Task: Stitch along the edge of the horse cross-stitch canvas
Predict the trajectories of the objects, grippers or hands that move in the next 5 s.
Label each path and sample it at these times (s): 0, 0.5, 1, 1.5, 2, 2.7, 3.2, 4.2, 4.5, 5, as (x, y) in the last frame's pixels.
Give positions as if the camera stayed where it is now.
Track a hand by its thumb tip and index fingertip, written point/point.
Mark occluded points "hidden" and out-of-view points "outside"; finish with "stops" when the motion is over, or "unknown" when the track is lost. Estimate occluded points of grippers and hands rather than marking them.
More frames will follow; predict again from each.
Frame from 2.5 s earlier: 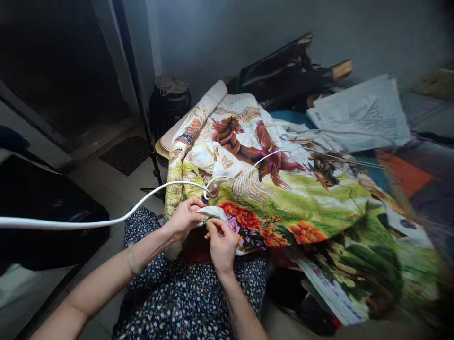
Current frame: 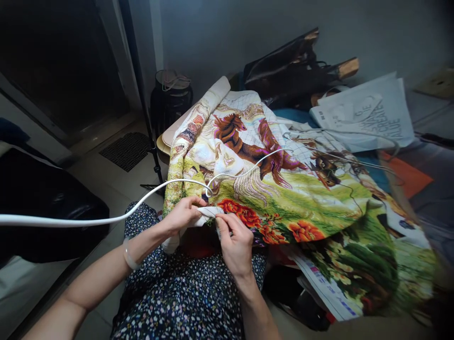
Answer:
needle with green thread: (216, 217) (208, 214) (227, 213) (235, 204) (231, 203) (234, 207) (231, 206) (207, 223) (217, 251) (292, 231)
left hand: (202, 216)/(205, 206) (203, 216)/(206, 208) (209, 214)/(210, 212) (210, 213)/(209, 212) (205, 215)/(204, 213) (204, 214)/(210, 210) (204, 215)/(208, 215) (204, 211)/(208, 209) stops
right hand: (219, 220)/(214, 218) (209, 214)/(209, 219) (236, 200)/(235, 201) (243, 196)/(242, 196) (236, 199)/(237, 203) (255, 194)/(253, 201) (229, 209)/(232, 208) (209, 227)/(209, 230) (219, 258)/(224, 262) (335, 230)/(328, 249)

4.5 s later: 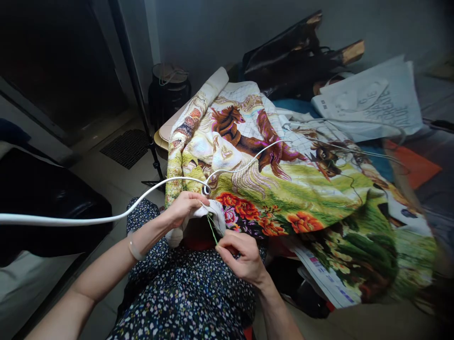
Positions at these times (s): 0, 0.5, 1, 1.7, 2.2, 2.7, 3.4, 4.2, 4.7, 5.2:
needle with green thread: (216, 243) (290, 221) (226, 220) (242, 225) (237, 227) (216, 227) (222, 225) (239, 221) (268, 224) (255, 217)
left hand: (204, 206)/(208, 206) (202, 206)/(206, 206) (201, 218)/(208, 196) (172, 218)/(175, 219) (164, 228)/(171, 228) (205, 229)/(209, 223) (222, 227)/(220, 231) (204, 242)/(200, 246) (175, 225)/(176, 218) (178, 239)/(176, 238)
right hand: (218, 249)/(222, 253) (332, 219)/(325, 238) (237, 216)/(238, 208) (249, 223)/(247, 223) (243, 227)/(241, 227) (224, 233)/(222, 231) (225, 224)/(224, 223) (247, 218)/(247, 224) (270, 223)/(278, 224) (186, 242)/(194, 229)

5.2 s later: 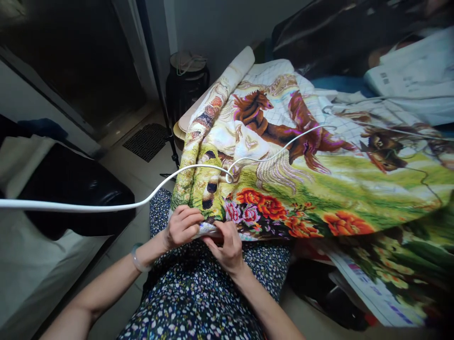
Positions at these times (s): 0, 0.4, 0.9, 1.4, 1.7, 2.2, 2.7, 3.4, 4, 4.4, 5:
needle with green thread: (283, 213) (271, 208) (258, 202) (228, 209) (229, 214) (224, 214) stops
left hand: (199, 230)/(197, 229) (215, 214)/(204, 209) (227, 201)/(213, 198) stops
right hand: (206, 233)/(215, 222) (240, 201)/(240, 199) (264, 207)/(257, 201) (231, 211)/(231, 209) (231, 218)/(228, 215) (227, 219)/(223, 218) stops

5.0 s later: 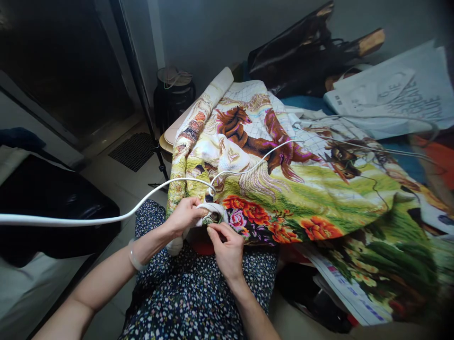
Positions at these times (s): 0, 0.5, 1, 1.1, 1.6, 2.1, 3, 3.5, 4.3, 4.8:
needle with green thread: (208, 225) (207, 223) (206, 223) (206, 223) (212, 219) (217, 216) (227, 210) (235, 203) (212, 216) (212, 216)
left hand: (210, 212)/(200, 211) (210, 211)/(200, 209) (210, 210)/(201, 209) (209, 210)/(201, 209) (205, 211)/(199, 213) (192, 233)/(193, 238) (206, 226)/(210, 230) (214, 208)/(207, 212) stops
right hand: (210, 228)/(206, 227) (209, 226)/(207, 227) (208, 225)/(206, 226) (208, 226)/(206, 226) (213, 218)/(213, 219) (223, 249)/(223, 250) (233, 211)/(234, 209) (237, 202)/(236, 204) (213, 220)/(210, 219) (212, 220)/(210, 219)

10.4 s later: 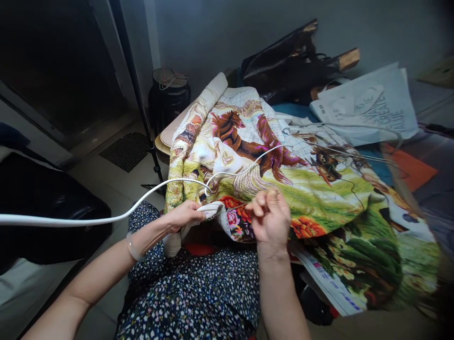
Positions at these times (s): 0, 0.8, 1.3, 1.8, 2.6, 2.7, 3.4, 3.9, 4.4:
needle with green thread: (248, 203) (307, 214) (210, 220) (209, 219) (210, 218) (210, 218) (305, 229) hidden hidden
left hand: (209, 218)/(203, 220) (207, 216)/(201, 218) (208, 216)/(201, 218) (209, 216)/(202, 218) (209, 221)/(207, 224) (210, 222)/(208, 226) (203, 229)/(198, 233) (194, 253)/(203, 248) (182, 237)/(193, 241)
right hand: (270, 192)/(269, 194) (332, 207)/(335, 211) (210, 224)/(208, 221) (210, 222)/(207, 220) (213, 221)/(209, 216) (213, 220)/(209, 218) (314, 232)/(312, 239) (193, 247)/(194, 248) (197, 238)/(198, 227)

